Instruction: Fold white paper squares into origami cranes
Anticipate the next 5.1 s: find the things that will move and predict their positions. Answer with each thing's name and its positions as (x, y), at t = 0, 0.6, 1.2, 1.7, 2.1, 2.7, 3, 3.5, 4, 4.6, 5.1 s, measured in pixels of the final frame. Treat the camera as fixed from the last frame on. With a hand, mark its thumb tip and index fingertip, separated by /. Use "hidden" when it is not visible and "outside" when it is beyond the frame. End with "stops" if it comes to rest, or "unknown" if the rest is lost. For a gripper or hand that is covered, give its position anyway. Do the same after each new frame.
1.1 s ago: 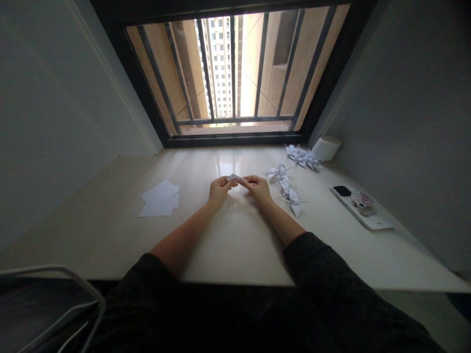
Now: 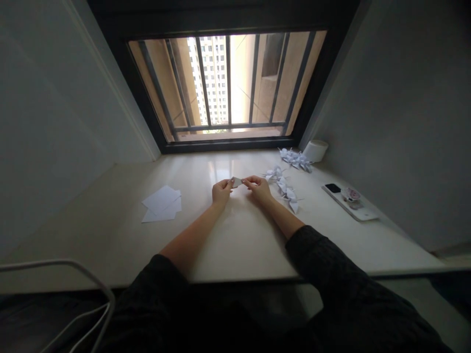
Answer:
left hand: (235, 179)/(237, 182) (232, 177)/(236, 179) (232, 178)/(234, 177) (233, 178)/(235, 177) (228, 176)/(229, 174) (234, 176)/(232, 171) (240, 181)/(234, 172) (238, 182)/(235, 175) (246, 190)/(243, 184) stops
right hand: (243, 180)/(243, 182) (246, 178)/(243, 175) (240, 181)/(238, 179) (242, 179)/(242, 175) (238, 184)/(239, 175) (241, 185)/(240, 185) (239, 186)/(241, 187) (244, 180)/(245, 181) (247, 185)/(239, 178) (249, 184)/(244, 182) (251, 181)/(254, 182)

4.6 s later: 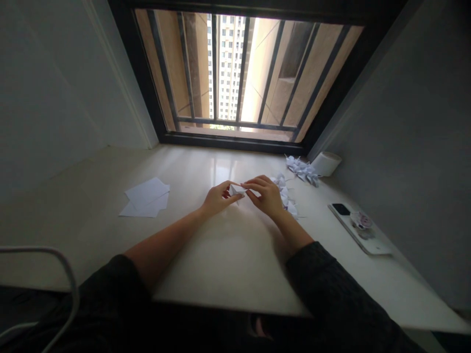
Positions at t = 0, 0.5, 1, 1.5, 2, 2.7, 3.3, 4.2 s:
left hand: (243, 197)/(240, 188) (244, 199)/(240, 189) (236, 193)/(236, 187) (236, 192)/(237, 188) (235, 190)/(238, 182) (235, 188)/(237, 180) (233, 187)/(236, 179) (238, 192)/(239, 180)
right hand: (247, 190)/(241, 188) (249, 188)/(253, 189) (240, 196)/(240, 180) (242, 193)/(237, 187) (245, 191)/(239, 184) (246, 188)/(241, 182) (241, 188)/(240, 179) (242, 188)/(240, 183)

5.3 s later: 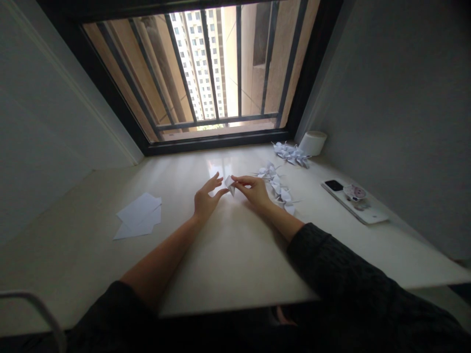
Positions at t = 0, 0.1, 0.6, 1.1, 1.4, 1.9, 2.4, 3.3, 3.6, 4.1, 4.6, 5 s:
left hand: (229, 190)/(220, 173) (227, 188)/(225, 179) (224, 186)/(225, 183) (224, 187)/(225, 179) (226, 189)/(227, 181) (223, 187)/(224, 181) (227, 188)/(226, 180) (229, 190)/(228, 189) (229, 190)/(228, 192) (226, 185)/(226, 192) (222, 184)/(225, 185) (217, 181)/(222, 184)
right hand: (232, 184)/(231, 178) (231, 185)/(229, 179) (231, 186)/(229, 179) (230, 189)/(226, 182) (230, 194)/(223, 185) (231, 188)/(229, 183) (232, 186)/(230, 182) (231, 185)/(231, 181) (230, 186)/(228, 182) (230, 186)/(226, 178) (226, 191)/(232, 199) (227, 191)/(231, 198)

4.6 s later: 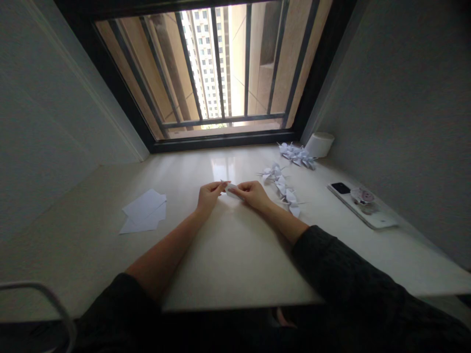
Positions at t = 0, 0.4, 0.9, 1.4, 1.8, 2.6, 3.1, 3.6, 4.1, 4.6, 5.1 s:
partly folded white paper crane: (230, 188) (229, 188) (233, 179) (228, 185) (226, 185) (228, 185) (226, 182) (226, 179) (225, 180) (226, 181) (233, 186)
left hand: (227, 183)/(229, 184) (222, 180)/(226, 182) (229, 183)/(233, 185) (224, 180)/(228, 187) (228, 182)/(229, 184) (225, 181)/(227, 184) (222, 179)/(225, 184) (227, 182)/(226, 174) (231, 186)/(227, 175) (231, 186)/(228, 176) (241, 197)/(237, 189)
right hand: (231, 190)/(236, 198) (231, 189)/(235, 197) (239, 182)/(234, 177) (232, 191)/(229, 178) (234, 186)/(233, 181) (232, 191)/(235, 173) (234, 193)/(231, 186) (235, 187)/(234, 187) (231, 190)/(234, 191) (237, 184)/(238, 185) (242, 190)/(232, 183)

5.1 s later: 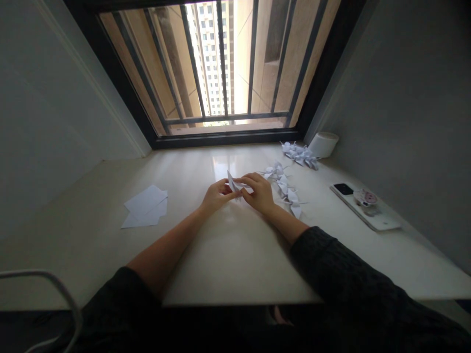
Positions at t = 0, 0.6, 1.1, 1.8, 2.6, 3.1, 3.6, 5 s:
left hand: (242, 195)/(238, 187) (239, 190)/(236, 182) (238, 190)/(235, 179) (234, 186)/(230, 174) (235, 187)/(221, 167) (234, 185)/(225, 169) stops
right hand: (243, 188)/(234, 181) (244, 180)/(241, 177) (246, 178)/(249, 178) (240, 183)/(238, 173) (239, 186)/(237, 176) stops

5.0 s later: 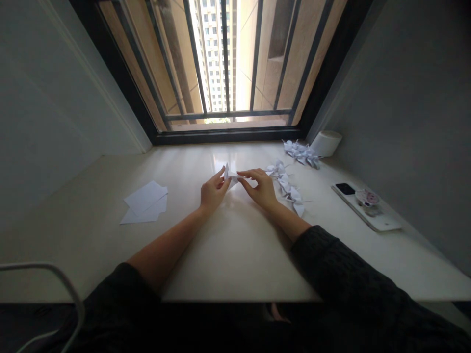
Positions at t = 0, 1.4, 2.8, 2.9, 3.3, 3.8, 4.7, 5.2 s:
right hand: (240, 180)/(237, 173) (234, 188)/(230, 169) (235, 185)/(235, 175) (235, 185)/(235, 175) (238, 181)/(236, 173) (238, 181)/(235, 174) stops

